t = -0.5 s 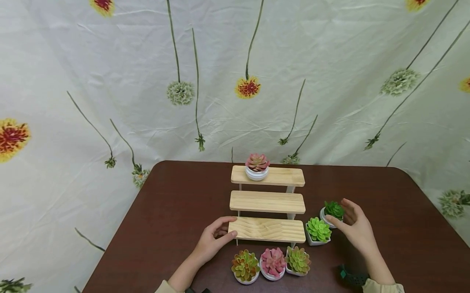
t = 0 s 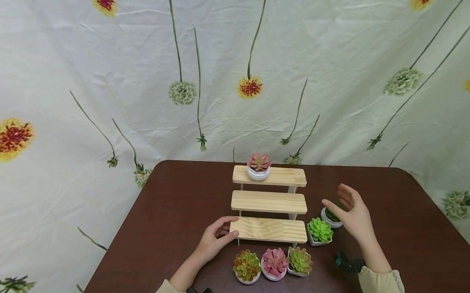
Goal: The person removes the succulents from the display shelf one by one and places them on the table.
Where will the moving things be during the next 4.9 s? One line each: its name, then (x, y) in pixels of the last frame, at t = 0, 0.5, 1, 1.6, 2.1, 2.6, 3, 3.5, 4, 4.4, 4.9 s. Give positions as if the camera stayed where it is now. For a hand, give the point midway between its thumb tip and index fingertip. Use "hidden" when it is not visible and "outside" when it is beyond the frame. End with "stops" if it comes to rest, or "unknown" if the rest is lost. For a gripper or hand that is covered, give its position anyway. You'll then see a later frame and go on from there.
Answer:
pink-green succulent in round white pot: (258, 167) (258, 167) (258, 167) (258, 167) (259, 167) (260, 167) (265, 173) (274, 188) (275, 212) (275, 229) (274, 254)
right hand: (324, 192) (307, 176) (284, 170) (261, 170) (253, 168) (251, 170) (255, 175) (264, 189) (264, 212) (263, 231) (262, 255)

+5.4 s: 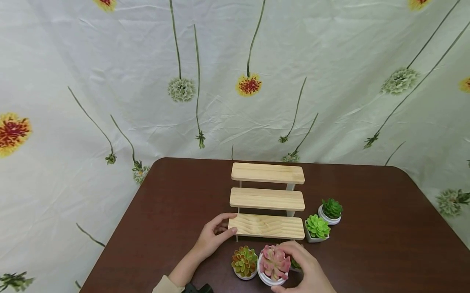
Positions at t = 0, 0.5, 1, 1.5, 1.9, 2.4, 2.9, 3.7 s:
pink-green succulent in round white pot: (274, 265) (275, 278) (275, 285) (274, 287) (274, 289) (275, 287) stops
right hand: (263, 266) (268, 276) (268, 281) (266, 283) (267, 285) (268, 283) (268, 282) (270, 278)

